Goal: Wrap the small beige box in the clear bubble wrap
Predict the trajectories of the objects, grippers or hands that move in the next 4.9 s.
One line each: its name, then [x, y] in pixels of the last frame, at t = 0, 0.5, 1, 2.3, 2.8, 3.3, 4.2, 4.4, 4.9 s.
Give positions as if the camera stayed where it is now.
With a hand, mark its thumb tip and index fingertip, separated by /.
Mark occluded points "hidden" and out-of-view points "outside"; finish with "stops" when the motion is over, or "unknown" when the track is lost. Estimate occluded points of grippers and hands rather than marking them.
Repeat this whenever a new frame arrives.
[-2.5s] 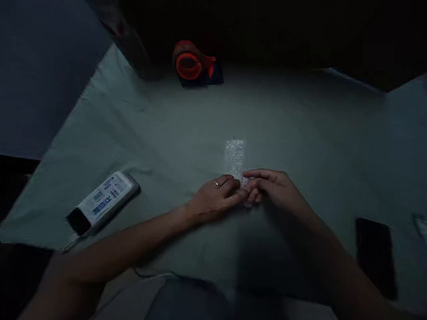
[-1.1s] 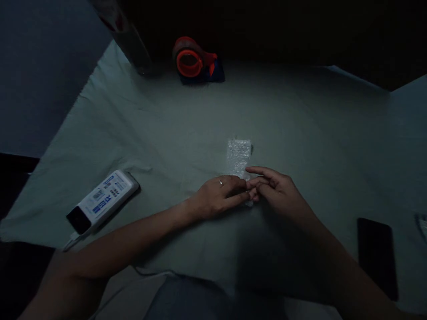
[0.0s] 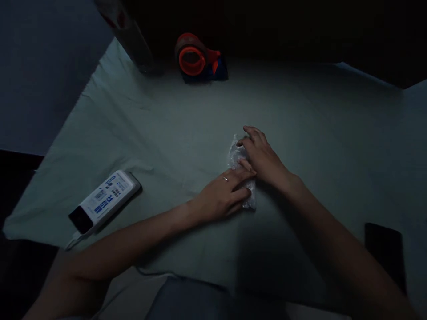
clear bubble wrap sheet: [241, 167] [243, 166] [246, 173] [248, 191] [246, 196] [245, 198] [242, 194] [240, 191] [237, 197]
small beige box: hidden hidden hidden [247, 197] [248, 201] [247, 203] [239, 199] [237, 196] [239, 204]
left hand: [244, 199]/[247, 196] [243, 201]/[246, 196] [246, 201]/[247, 193] [246, 187]/[246, 185] [246, 184]/[243, 189] [249, 192]/[244, 187] [229, 191]/[238, 169] [226, 187]/[236, 163] [234, 204]/[246, 176]
right hand: [241, 158]/[234, 146] [243, 150]/[243, 143] [248, 161]/[246, 158] [253, 189]/[247, 184] [253, 186]/[248, 186] [258, 193]/[247, 196] [269, 206]/[265, 191] [266, 201]/[269, 175] [251, 206]/[241, 202]

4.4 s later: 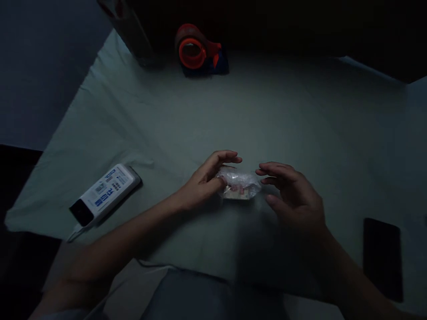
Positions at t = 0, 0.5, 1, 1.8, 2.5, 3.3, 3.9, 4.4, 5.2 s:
clear bubble wrap sheet: [240, 184] [237, 190] [246, 187] [236, 171] [237, 168] [232, 173] [231, 176] [230, 178] [236, 173]
small beige box: [237, 190] [239, 198] [237, 191] [235, 183] [235, 185] [234, 183] [287, 177] [289, 187] [240, 181]
left hand: [226, 180]/[236, 156] [234, 197]/[247, 170] [230, 202]/[251, 164] [231, 188]/[232, 155] [220, 175]/[236, 163] [230, 219]/[229, 219] [243, 242]/[258, 221] [243, 240]/[257, 231] [249, 230]/[264, 226]
right hand: [266, 195]/[270, 168] [251, 199]/[241, 196] [263, 174]/[260, 175] [249, 184]/[248, 167] [258, 188]/[248, 170] [253, 204]/[248, 197] [287, 188]/[293, 170] [292, 196]/[297, 185] [246, 191]/[245, 184]

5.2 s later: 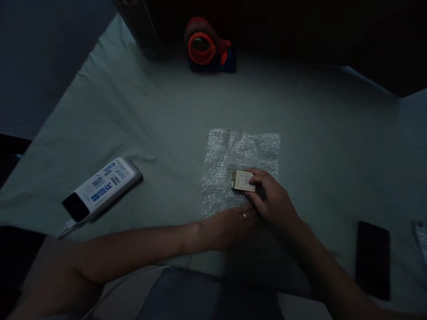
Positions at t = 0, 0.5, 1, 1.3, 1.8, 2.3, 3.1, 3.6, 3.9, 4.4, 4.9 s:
clear bubble wrap sheet: [238, 172] [236, 173] [233, 176] [239, 164] [243, 161] [242, 161] [241, 159] [243, 160] [243, 161] [244, 160] [253, 162]
left hand: [250, 230]/[264, 226] [247, 232]/[262, 228] [227, 220]/[231, 216] [228, 179]/[228, 182] [227, 168]/[221, 172] [241, 191]/[248, 185] [213, 169]/[203, 168] [223, 180]/[212, 184] [218, 164]/[217, 149] [217, 174]/[207, 178] [236, 172]/[219, 146]
right hand: [249, 191]/[249, 184] [246, 191]/[246, 184] [252, 229]/[250, 209] [276, 188]/[270, 192] [265, 177]/[267, 186] [270, 176]/[270, 169] [243, 192]/[229, 177] [242, 192]/[230, 174] [242, 192]/[232, 174] [241, 191]/[232, 175] [246, 190]/[239, 179]

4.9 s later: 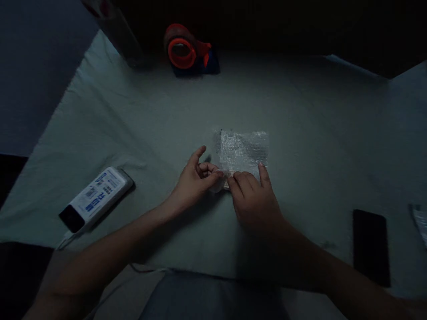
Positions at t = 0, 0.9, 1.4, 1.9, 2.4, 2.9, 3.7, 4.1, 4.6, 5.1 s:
clear bubble wrap sheet: [240, 160] [241, 160] [240, 155] [241, 159] [244, 162] [246, 166] [235, 161] [235, 165] [235, 165] [235, 170]
left hand: [223, 172]/[207, 147] [223, 181]/[217, 184] [220, 184]/[212, 187] [224, 177]/[219, 179] [223, 194]/[235, 192] [233, 194]/[236, 193] [236, 196]/[243, 190] [221, 192]/[237, 193] [223, 184]/[230, 185] [228, 183]/[233, 169]
right hand: [234, 189]/[228, 178] [238, 179]/[232, 179] [229, 167]/[231, 169] [231, 192]/[224, 181] [240, 199]/[230, 189] [263, 191]/[271, 178] [240, 185]/[238, 170] [245, 197]/[237, 177] [243, 191]/[230, 186] [239, 189]/[242, 167]

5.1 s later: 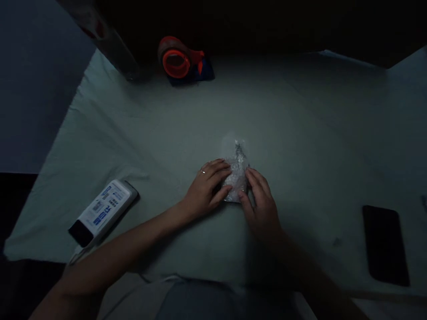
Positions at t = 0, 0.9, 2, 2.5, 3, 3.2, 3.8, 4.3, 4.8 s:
clear bubble wrap sheet: [236, 173] [230, 167] [235, 160] [237, 170] [234, 171] [232, 175] [232, 179] [236, 183] [238, 185]
small beige box: hidden hidden [238, 171] [239, 174] [237, 175] [238, 177] [236, 182] [239, 184] [239, 187]
left hand: [230, 187]/[234, 173] [229, 193]/[239, 190] [230, 165]/[234, 165] [240, 190]/[238, 162] [240, 177]/[225, 150] [223, 154]/[224, 153] [230, 164]/[231, 165] [236, 170]/[238, 173] [233, 194]/[240, 184]
right hand: [242, 192]/[243, 170] [244, 183]/[231, 168] [238, 172]/[235, 158] [237, 182]/[232, 165] [243, 174]/[239, 164] [242, 176]/[238, 166] [240, 182]/[237, 169] [241, 184]/[243, 178] [240, 187]/[240, 180]

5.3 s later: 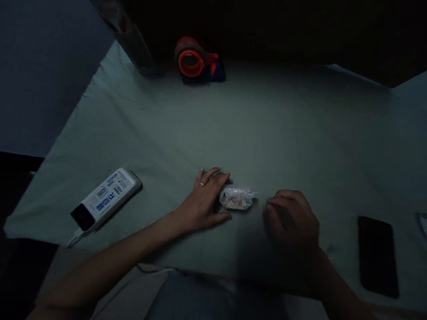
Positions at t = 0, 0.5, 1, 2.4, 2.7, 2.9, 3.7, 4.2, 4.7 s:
clear bubble wrap sheet: [238, 198] [234, 197] [243, 207] [241, 194] [239, 190] [240, 189] [235, 191] [236, 192] [233, 180]
small beige box: [236, 201] [233, 199] [241, 208] [238, 210] [238, 207] [241, 201] [241, 201] [241, 201] [290, 198]
left hand: [230, 216]/[231, 176] [233, 208]/[238, 187] [235, 213]/[249, 194] [213, 209]/[220, 191] [223, 193]/[227, 182] [212, 183]/[214, 167] [235, 241]/[241, 226] [246, 270]/[255, 254] [229, 238]/[247, 233]
right hand: [270, 206]/[268, 203] [248, 202]/[235, 196] [256, 200]/[247, 204] [268, 218]/[265, 210] [255, 197]/[251, 190] [272, 192]/[270, 178] [268, 214]/[260, 209] [243, 212]/[236, 190] [294, 205]/[295, 186]

